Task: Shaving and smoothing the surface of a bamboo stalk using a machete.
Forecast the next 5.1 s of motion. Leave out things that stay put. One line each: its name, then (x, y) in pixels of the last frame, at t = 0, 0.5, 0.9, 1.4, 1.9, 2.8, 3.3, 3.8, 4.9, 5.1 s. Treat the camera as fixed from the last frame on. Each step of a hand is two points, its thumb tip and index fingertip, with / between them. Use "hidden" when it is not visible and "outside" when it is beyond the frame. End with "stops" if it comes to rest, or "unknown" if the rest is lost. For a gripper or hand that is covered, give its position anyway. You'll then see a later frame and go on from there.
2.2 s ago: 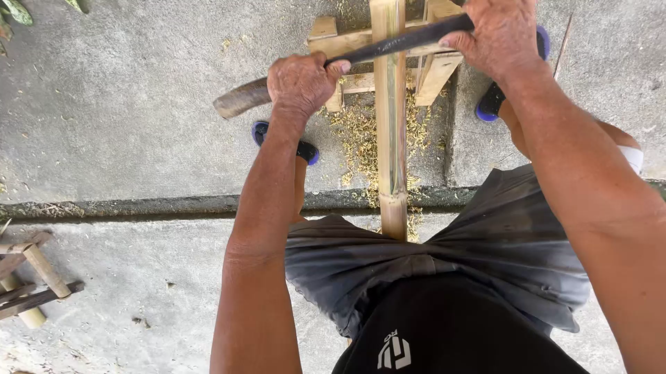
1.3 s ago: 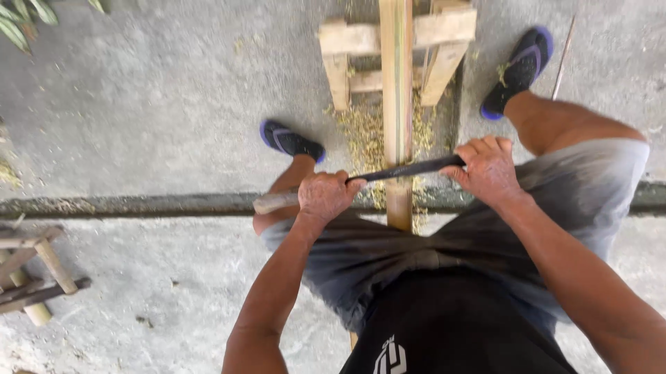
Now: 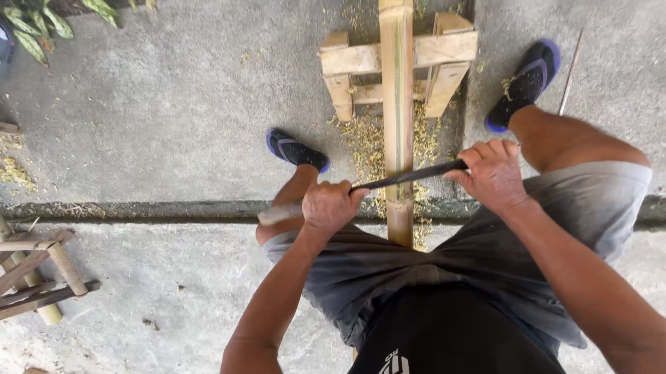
machete with wooden handle: (381, 183) (358, 40) (359, 63) (371, 139) (376, 112) (379, 179) (376, 182) (382, 186) outside (364, 7)
left hand: (369, 186)/(344, 191) (347, 50)/(320, 64) (346, 73)/(318, 89) (359, 132)/(333, 147) (361, 121)/(336, 137) (368, 181)/(344, 190) (368, 189)/(346, 196) (366, 193)/(345, 197) (345, 2)/(326, 13) (347, 19)/(323, 35)
right hand: (445, 171)/(466, 153) (437, 24)/outside (437, 55)/(463, 30) (441, 123)/(467, 104) (441, 100)/(470, 81) (440, 163)/(460, 146) (442, 172)/(461, 153) (446, 179)/(465, 157) outside outside

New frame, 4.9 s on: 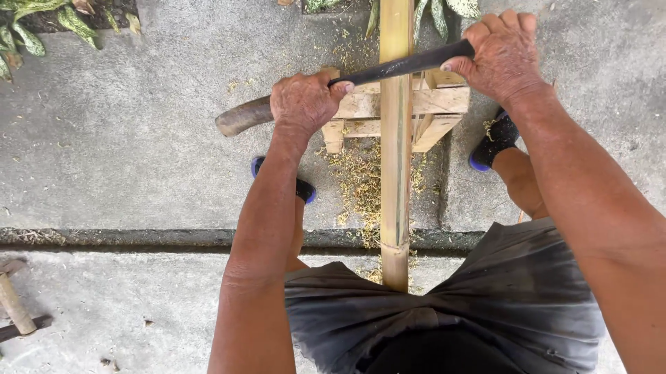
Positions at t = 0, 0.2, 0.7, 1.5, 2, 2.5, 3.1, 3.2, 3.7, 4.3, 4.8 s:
machete with wooden handle: (366, 76) (368, 85) (374, 171) (374, 190) (363, 74) (363, 82) (362, 99) (359, 95) (356, 101) (364, 139) (369, 244)
left hand: (352, 84)/(331, 87) (354, 99)/(326, 107) (358, 182)/(332, 190) (355, 199)/(332, 207) (344, 84)/(321, 96) (341, 98)/(322, 111) (341, 101)/(323, 111) (346, 103)/(322, 115) (342, 93)/(319, 109) (353, 149)/(326, 159) (363, 251)/(341, 251)
right hand: (445, 71)/(473, 49) (448, 83)/(474, 57) (440, 164)/(467, 148) (434, 186)/(455, 166) (435, 63)/(460, 40) (430, 77)/(454, 64) (428, 78)/(453, 60) (427, 80)/(447, 57) (424, 78)/(449, 54) (429, 128)/(457, 115) (433, 242)/(451, 221)

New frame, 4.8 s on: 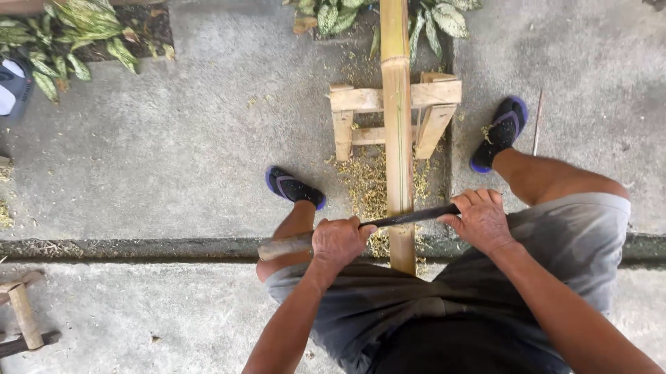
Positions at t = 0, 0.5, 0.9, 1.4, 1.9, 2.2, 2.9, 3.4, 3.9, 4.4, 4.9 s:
machete with wooden handle: (379, 222) (371, 101) (373, 84) (377, 190) (372, 138) (361, 78) (366, 90) (372, 149) (362, 115) (359, 85) (371, 146)
left hand: (374, 226)/(353, 229) (367, 107)/(343, 123) (365, 89)/(344, 98) (370, 192)/(347, 200) (357, 146)/(335, 157) (347, 87)/(323, 98) (350, 102)/(327, 115) (354, 156)/(331, 171) (339, 122)/(324, 138) (345, 101)/(324, 112) (354, 157)/(334, 169)
right hand: (438, 218)/(455, 200) (431, 94)/(452, 84) (434, 80)/(456, 66) (433, 184)/(454, 169) (424, 127)/(445, 113) (417, 75)/(436, 60) (419, 82)/(438, 68) (420, 141)/(440, 127) (409, 100)/(429, 81) (418, 80)/(434, 69) (418, 137)/(441, 125)

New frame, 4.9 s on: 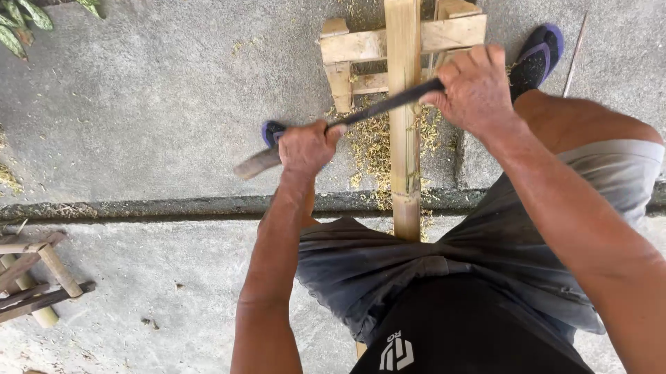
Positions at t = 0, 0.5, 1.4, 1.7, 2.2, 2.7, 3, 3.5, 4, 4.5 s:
machete with wooden handle: (364, 113) (363, 138) (370, 168) (375, 197) (370, 85) (368, 153) (366, 119) (371, 193) (375, 199) (373, 200)
left hand: (345, 128)/(325, 141) (349, 147)/(324, 161) (362, 177)/(336, 189) (366, 200)/(343, 207) (360, 97)/(336, 111) (356, 159)/(331, 171) (351, 129)/(328, 143) (364, 203)/(341, 210) (365, 205)/(343, 207) (364, 198)/(343, 203)
right hand: (419, 101)/(447, 83) (422, 127)/(444, 111) (431, 156)/(450, 140) (438, 186)/(451, 167) (439, 74)/(464, 54) (432, 142)/(451, 123) (426, 97)/(448, 76) (435, 190)/(451, 170) (438, 188)/(453, 171) (438, 186)/(450, 165)

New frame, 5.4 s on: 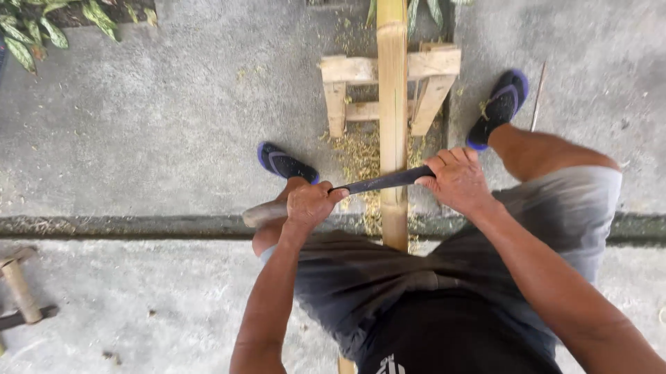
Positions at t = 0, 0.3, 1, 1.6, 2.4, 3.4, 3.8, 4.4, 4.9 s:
machete with wooden handle: (360, 187) (362, 120) (353, 97) (362, 153) (353, 83) (362, 197) (365, 198) (366, 206) (366, 196)
left hand: (347, 192)/(329, 198) (344, 130)/(327, 144) (340, 106)/(319, 122) (350, 160)/(328, 169) (337, 96)/(315, 108) (349, 203)/(328, 207) (355, 201)/(333, 206) (353, 210)/(334, 212) (351, 205)/(332, 211)
right hand: (416, 186)/(428, 167) (412, 103)/(421, 82) (410, 87)/(427, 70) (415, 146)/(432, 133) (407, 75)/(424, 58) (417, 193)/(432, 175) (420, 192)/(435, 176) (420, 204)/(435, 193) (417, 189)/(434, 179)

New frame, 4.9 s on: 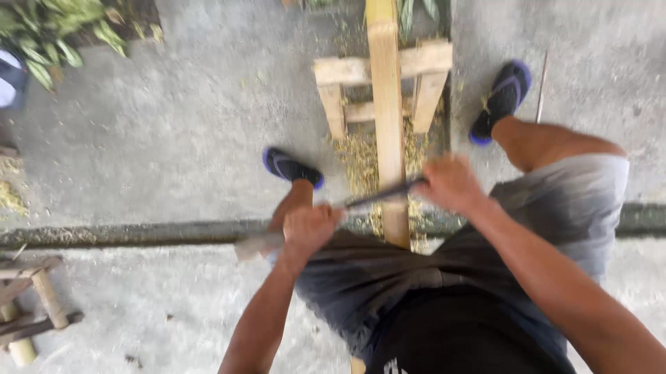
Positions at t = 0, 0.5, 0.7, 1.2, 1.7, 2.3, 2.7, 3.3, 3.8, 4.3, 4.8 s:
machete with wooden handle: (359, 203) (362, 165) (352, 114) (342, 61) (343, 60) (341, 41) (351, 48) (345, 64) (261, 81) (280, 115) (265, 141)
long bamboo pole: (388, 133) (388, 133) (388, 133) (388, 133) (388, 133) (388, 133) (388, 133) (388, 133) (388, 133) (388, 133) (411, 115)
left hand: (344, 213)/(326, 219) (324, 201)/(314, 178) (306, 140)/(296, 139) (286, 69)/(278, 78) (281, 50)/(279, 58) (288, 52)/(282, 57) (285, 56)/(284, 59) (286, 82)/(283, 82) (304, 157)/(298, 161) (314, 184)/(309, 180) (306, 190)/(302, 188)
right hand: (413, 195)/(430, 184) (443, 135)/(460, 126) (428, 78)/(439, 64) (419, 41)/(424, 16) (422, 32)/(430, 7) (422, 20)/outside (418, 22)/outside (401, 18)/outside (373, 62)/(360, 39) (395, 168)/(407, 147) (375, 218)/(391, 193)

